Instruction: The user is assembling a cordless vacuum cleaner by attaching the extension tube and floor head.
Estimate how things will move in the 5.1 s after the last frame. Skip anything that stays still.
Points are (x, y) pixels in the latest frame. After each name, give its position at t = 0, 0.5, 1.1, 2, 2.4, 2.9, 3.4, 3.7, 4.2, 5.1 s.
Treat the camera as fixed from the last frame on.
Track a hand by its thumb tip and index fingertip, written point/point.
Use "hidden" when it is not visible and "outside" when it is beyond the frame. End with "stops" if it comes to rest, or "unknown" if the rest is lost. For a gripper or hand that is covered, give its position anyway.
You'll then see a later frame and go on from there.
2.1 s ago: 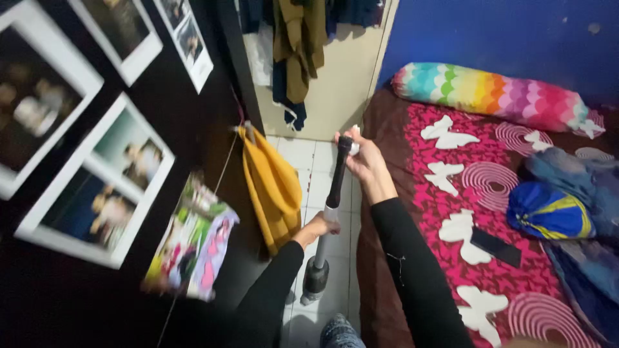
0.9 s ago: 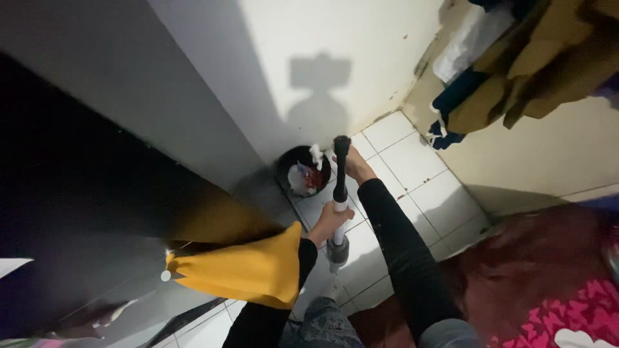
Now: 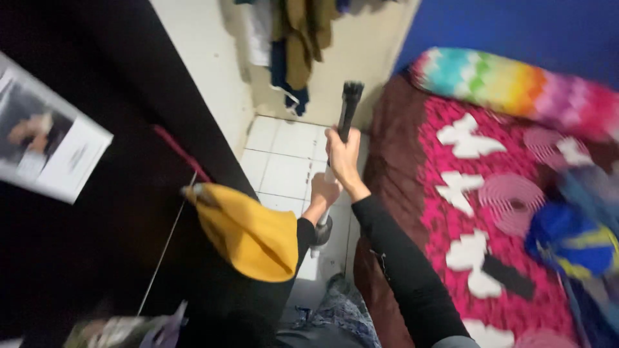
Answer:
white stick vacuum with grey dust cup: (322, 224) (316, 265) (326, 291) outside outside outside outside outside outside outside
black crevice brush nozzle: (346, 118) (378, 186) (451, 274) outside outside outside outside outside outside outside
white extension tube with floor head: hidden outside outside outside outside outside outside outside (569, 347) outside
left hand: (339, 179)/(336, 183) (347, 219)/(342, 218) (376, 257)/(367, 256) outside outside outside outside outside outside outside
right hand: (328, 129)/(331, 141) (357, 179)/(360, 179) (395, 220)/(395, 230) (466, 341)/outside outside outside outside (540, 327)/(538, 339) (549, 325)/(549, 319) outside

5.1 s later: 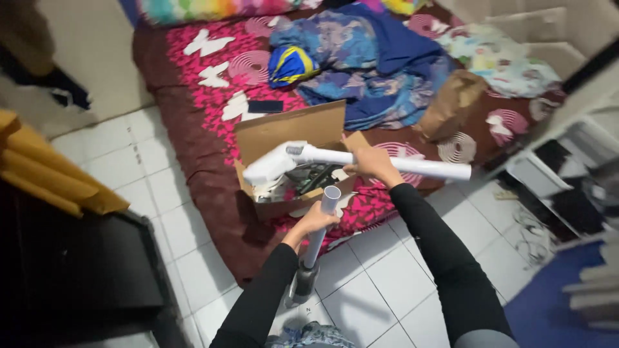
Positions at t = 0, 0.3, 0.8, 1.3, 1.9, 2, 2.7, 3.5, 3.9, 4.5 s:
white stick vacuum with grey dust cup: (308, 266) (308, 267) (306, 262) (299, 257) (312, 259) (313, 261) (314, 261) (314, 276) (315, 279) (345, 256)
white extension tube with floor head: (339, 158) (334, 170) (396, 181) (416, 165) (324, 199) (305, 213) (339, 188) (421, 132) (416, 147) (422, 142)
left hand: (339, 220)/(334, 220) (353, 226)/(348, 217) (360, 225)/(357, 221) (355, 224)/(353, 220) (366, 229)/(362, 228) (367, 232)/(363, 232) (373, 222)/(366, 221) (379, 235)/(372, 236) (383, 236)/(377, 237) (428, 187)/(423, 190)
right hand: (347, 171)/(356, 161) (368, 168)/(371, 160) (423, 130)/(428, 134) (452, 121)/(469, 126) (418, 125)/(442, 122) (415, 130)/(433, 127) (406, 141)/(401, 154) (421, 154)/(419, 165) (428, 155)/(423, 168) (390, 242)/(402, 238)

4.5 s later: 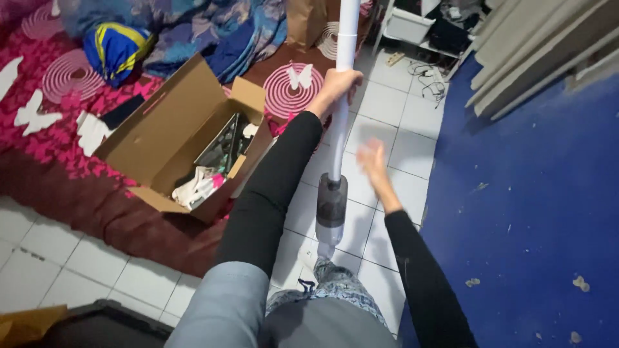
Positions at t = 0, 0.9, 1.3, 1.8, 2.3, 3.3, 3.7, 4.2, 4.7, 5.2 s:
white stick vacuum with grey dust cup: (333, 193) (328, 287) (329, 298) (326, 269) (338, 255) (368, 184) (418, 140) (433, 128) (430, 131) (424, 166)
white extension tube with floor head: (349, 17) (344, 117) (345, 167) (332, 201) (334, 190) (368, 135) (445, 88) (455, 78) (447, 81) (440, 111)
left hand: (361, 76)/(358, 82) (340, 220)/(341, 228) (342, 307)/(319, 283) (337, 257)/(335, 265) (343, 244)/(328, 254) (367, 213)/(368, 212) (408, 166)/(403, 167) (423, 158)/(426, 154) (422, 158)/(427, 157) (413, 201)/(415, 203)
right hand: (361, 151)/(368, 140) (335, 256)/(322, 261) (338, 262)/(325, 269) (338, 278)/(351, 275) (344, 265)/(338, 278) (367, 193)/(367, 205) (416, 146)/(405, 156) (438, 134)/(426, 146) (437, 135)/(431, 149) (430, 170)/(425, 181)

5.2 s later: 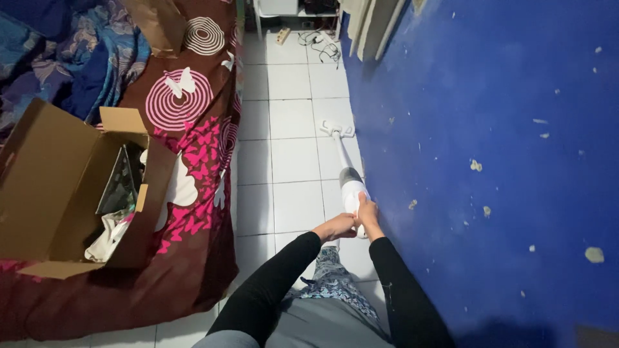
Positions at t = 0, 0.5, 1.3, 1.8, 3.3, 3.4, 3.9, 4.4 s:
white stick vacuum with grey dust cup: (353, 188) (359, 187) (335, 146) (327, 152) (259, 61) (257, 63) (264, 68) (279, 79)
white extension tube with floor head: (338, 136) (344, 147) (320, 121) (305, 124) (242, 40) (242, 43) (243, 50) (240, 67)
left hand: (363, 221)/(366, 223) (368, 211)/(369, 204) (344, 161)/(342, 157) (341, 167)/(339, 162) (267, 67)/(265, 67) (266, 72)/(263, 71) (277, 72)/(277, 72) (300, 79)/(298, 77)
right hand: (361, 190)/(363, 203) (352, 194)/(354, 200) (332, 152)/(335, 159) (326, 166)/(327, 168) (260, 74)/(263, 76) (258, 76)/(263, 76) (269, 79)/(271, 83) (291, 90)/(293, 91)

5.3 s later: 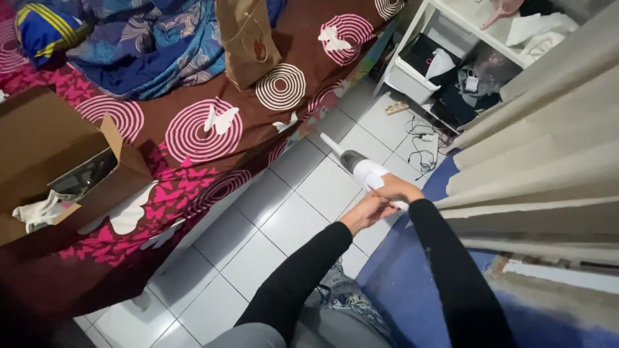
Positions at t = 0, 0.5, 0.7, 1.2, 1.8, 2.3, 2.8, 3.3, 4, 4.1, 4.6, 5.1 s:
white stick vacuum with grey dust cup: (363, 169) (363, 163) (354, 157) (327, 160) (287, 164) (303, 160) (259, 217) (227, 255) (282, 197) (294, 188) (333, 168) (377, 158)
white extension tube with floor head: (324, 137) (294, 149) (288, 152) (260, 187) (225, 203) (241, 219) (199, 281) (162, 320) (227, 264) (240, 255) (297, 228) (360, 221)
left hand: (389, 199)/(395, 197) (405, 181)/(383, 179) (400, 175)/(361, 148) (361, 157)/(353, 144) (317, 153)/(305, 145) (328, 137)/(320, 128) (279, 203)/(270, 200) (245, 248)/(231, 250) (290, 176)/(292, 171) (299, 169)/(308, 164) (337, 148)/(344, 145) (380, 138)/(381, 138)
right hand: (375, 193)/(374, 188) (392, 183)/(388, 183) (388, 176)/(386, 175) (379, 163)/(375, 160) (336, 155)/(338, 153) (355, 132)/(354, 130) (296, 199)/(292, 199) (257, 246)/(253, 248) (305, 184)/(308, 182) (316, 176)/(312, 176) (352, 156)/(357, 151) (394, 142)/(391, 144)

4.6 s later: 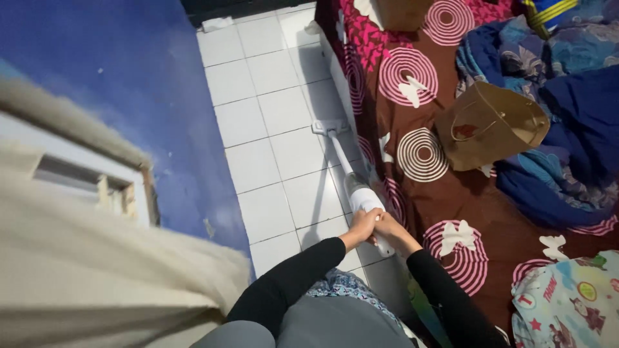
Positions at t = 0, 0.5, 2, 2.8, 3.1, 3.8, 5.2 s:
white stick vacuum with grey dust cup: (363, 196) (349, 239) (312, 81) (314, 179) (306, 205) (267, 179) (206, 29)
white extension tube with floor head: (332, 133) (306, 182) (286, 37) (274, 130) (267, 168) (233, 143) (176, 27)
left hand: (380, 208)/(378, 222) (368, 249)/(365, 260) (322, 108)/(320, 107) (326, 190)/(325, 193) (320, 209)/(321, 211) (273, 190)/(280, 190) (218, 41)/(228, 40)
right hand: (363, 222)/(365, 229) (355, 267)/(354, 266) (313, 98)/(317, 96) (321, 207)/(328, 203) (313, 233)/(316, 225) (271, 207)/(274, 198) (216, 42)/(219, 34)

